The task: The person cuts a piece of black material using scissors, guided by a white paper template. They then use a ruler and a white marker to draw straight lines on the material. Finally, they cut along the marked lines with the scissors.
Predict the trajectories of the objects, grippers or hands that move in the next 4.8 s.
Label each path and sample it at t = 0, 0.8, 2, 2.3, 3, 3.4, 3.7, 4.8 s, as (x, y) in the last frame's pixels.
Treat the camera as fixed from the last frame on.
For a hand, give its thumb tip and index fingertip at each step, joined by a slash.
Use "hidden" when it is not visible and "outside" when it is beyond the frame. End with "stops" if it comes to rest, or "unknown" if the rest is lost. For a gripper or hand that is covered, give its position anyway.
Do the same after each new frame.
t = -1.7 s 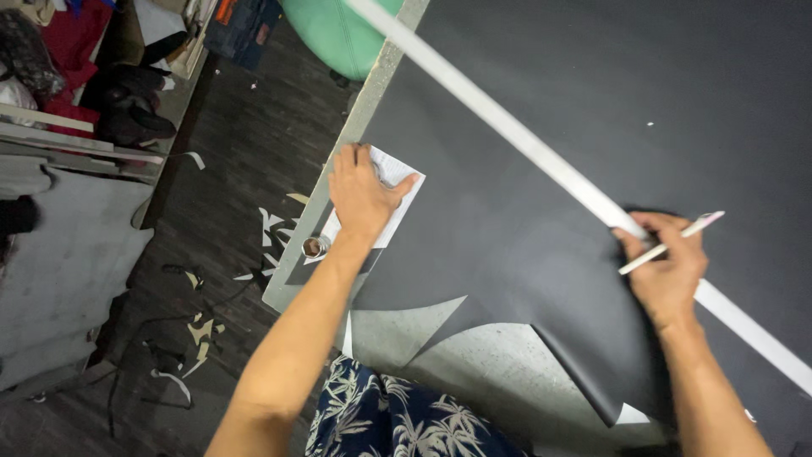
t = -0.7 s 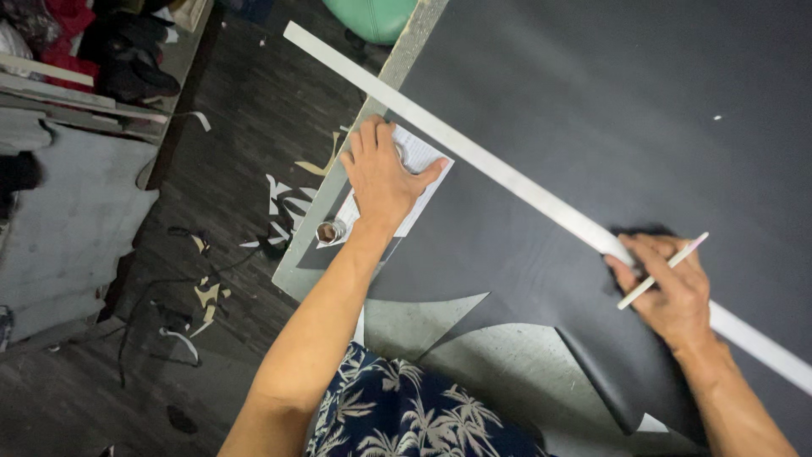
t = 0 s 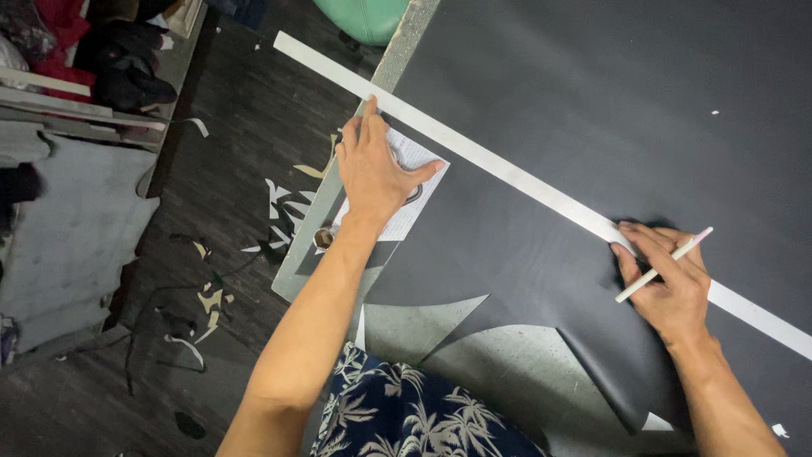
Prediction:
long metal ruler: (548, 196) (548, 197) (549, 197) (550, 198) (553, 195) (568, 205) (545, 190) (503, 203)
white marker pen: (665, 264) (662, 265) (659, 263) (619, 253) (458, 173) (482, 183) (627, 203) (447, 396)
left hand: (438, 171)/(382, 115) (439, 171)/(368, 100) (439, 169)/(383, 118) (423, 113)/(388, 104) (425, 118)/(392, 56) (424, 124)/(396, 59) (432, 101)/(403, 80) (387, 156)/(400, 134)
right hand: (612, 249)/(622, 231) (614, 248)/(621, 232) (609, 249)/(619, 229) (618, 226)/(597, 193) (451, 178)/(446, 154) (476, 193)/(468, 162) (593, 239)/(592, 205) (402, 366)/(433, 366)

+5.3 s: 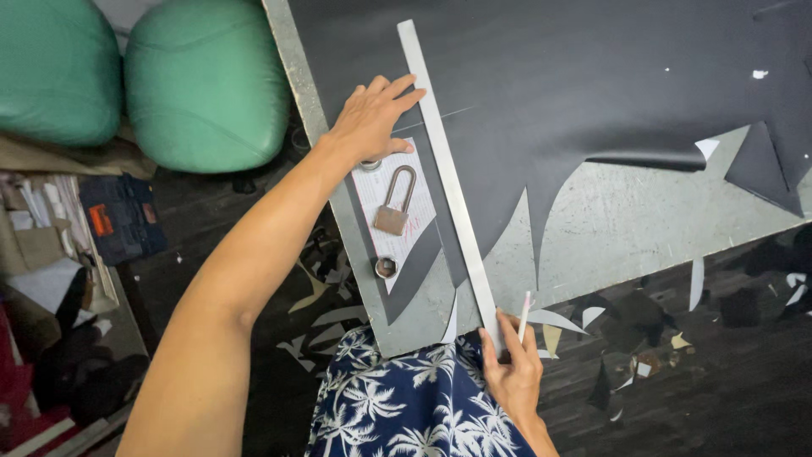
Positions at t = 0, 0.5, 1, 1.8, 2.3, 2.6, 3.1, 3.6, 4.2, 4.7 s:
white marker pen: (523, 320) (516, 327) (518, 328) (522, 325) (520, 282) (523, 292) (477, 259) (467, 267) (485, 250) (483, 248)
right hand: (484, 335)/(499, 311) (477, 340)/(495, 314) (481, 340)/(496, 315) (482, 339)/(502, 311) (477, 305)/(492, 275) (487, 302)/(508, 269) (472, 256)/(470, 232) (458, 258)/(456, 233) (459, 258)/(470, 231) (464, 253)/(473, 226)

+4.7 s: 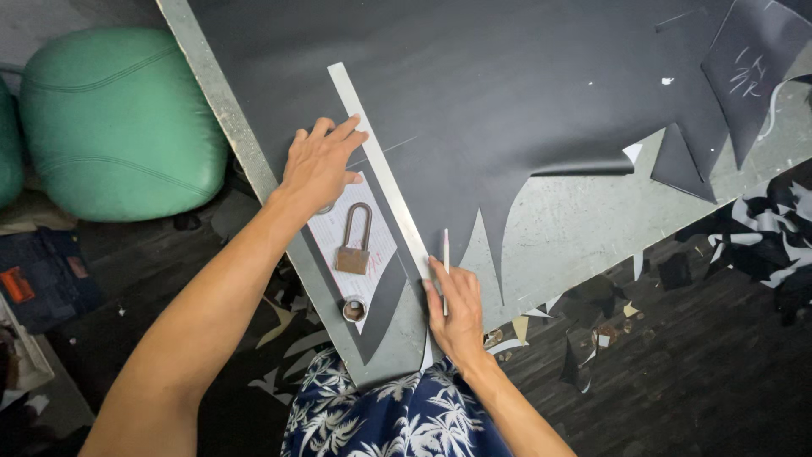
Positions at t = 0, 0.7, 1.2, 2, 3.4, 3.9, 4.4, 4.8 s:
long metal ruler: (405, 222) (407, 227) (396, 199) (466, 246) (638, 37) (638, 37) (638, 37) hidden
white marker pen: (445, 270) (417, 275) (384, 212) (549, 338) (655, 17) (655, 17) (655, 17) hidden
scissors with red and black handles: hidden hidden hidden hidden hidden outside (712, 188) (531, 328)
left hand: (357, 180)/(364, 137) (358, 183)/(365, 139) (357, 181)/(366, 136) (377, 170)/(377, 107) (537, 154)/(507, 140) (525, 182)/(503, 159) (472, 214)/(468, 190) (379, 302)/(382, 264)
right hand: (428, 283)/(433, 257) (413, 288)/(411, 258) (383, 210)/(374, 177) (524, 342)/(540, 325) unknown

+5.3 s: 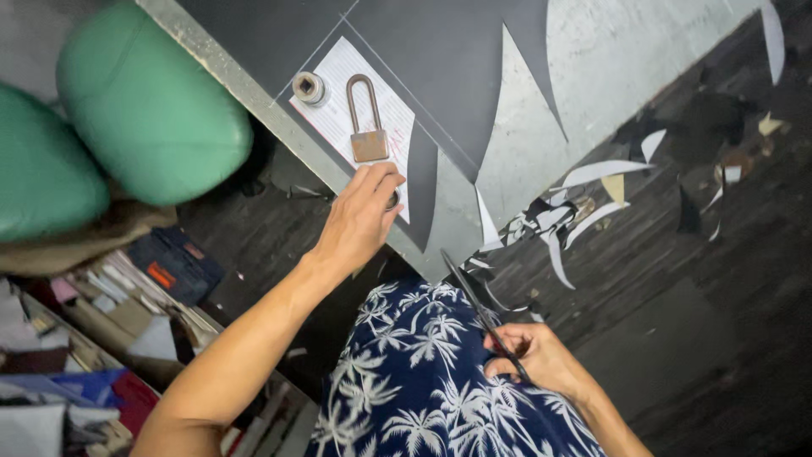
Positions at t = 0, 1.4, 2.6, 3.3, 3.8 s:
scissors with red and black handles: (486, 317) (429, 312) (424, 300) (425, 284) (424, 273)
right hand: (485, 372)/(487, 351) (398, 354)/(412, 336) (394, 342)/(409, 327) (394, 325)/(410, 311) (394, 311)/(409, 300)

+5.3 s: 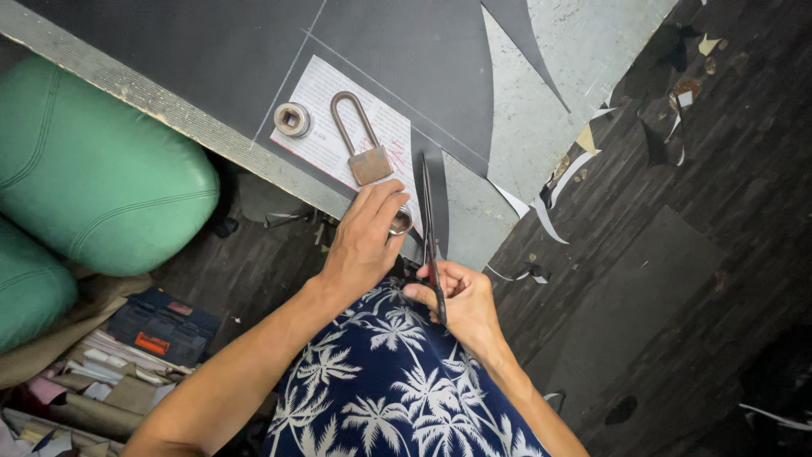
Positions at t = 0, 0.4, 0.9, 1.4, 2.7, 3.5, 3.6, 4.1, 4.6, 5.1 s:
scissors with red and black handles: (431, 241) (427, 229) (425, 218) (422, 207) (484, 149) (495, 142) (497, 142) (477, 129) (456, 107) (423, 85)
left hand: (397, 234)/(405, 196) (399, 237)/(405, 196) (391, 236)/(405, 196) (384, 241)/(404, 194) (378, 116)/(359, 81) (403, 115)/(375, 78) (407, 116)/(374, 78) (423, 127)/(349, 62) stops
right hand: (407, 289)/(416, 275) (402, 277)/(410, 263) (398, 267)/(403, 255) (398, 255)/(400, 248) (503, 189)/(503, 186) (512, 193)/(514, 180) (513, 195)/(516, 181) (495, 181)/(498, 167) (472, 161)/(477, 148) (439, 139)/(445, 128)

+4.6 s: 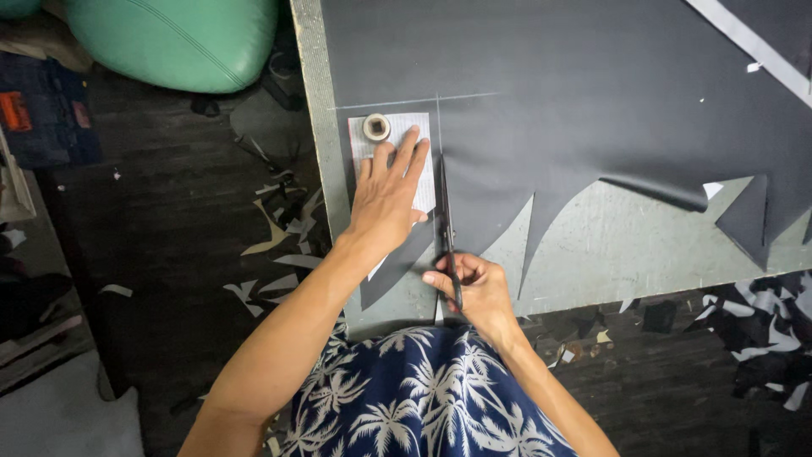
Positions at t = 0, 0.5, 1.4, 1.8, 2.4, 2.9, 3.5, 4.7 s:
scissors with red and black handles: (450, 235) (447, 204) (439, 193) (492, 160) (511, 91) (508, 88) (454, 96) (533, 57)
left hand: (421, 222)/(422, 142) (419, 222)/(421, 141) (398, 160)/(383, 121) (412, 133)/(401, 123) (439, 145)/(423, 115) (439, 144)/(421, 116) (435, 142)/(414, 118) (430, 180)/(422, 142)
right hand: (427, 275)/(437, 269) (423, 242)/(433, 239) (422, 217)/(428, 223) (504, 188)/(504, 193) (556, 122)/(538, 109) (545, 122)/(536, 105) (502, 129)/(493, 111) (566, 106)/(561, 47)

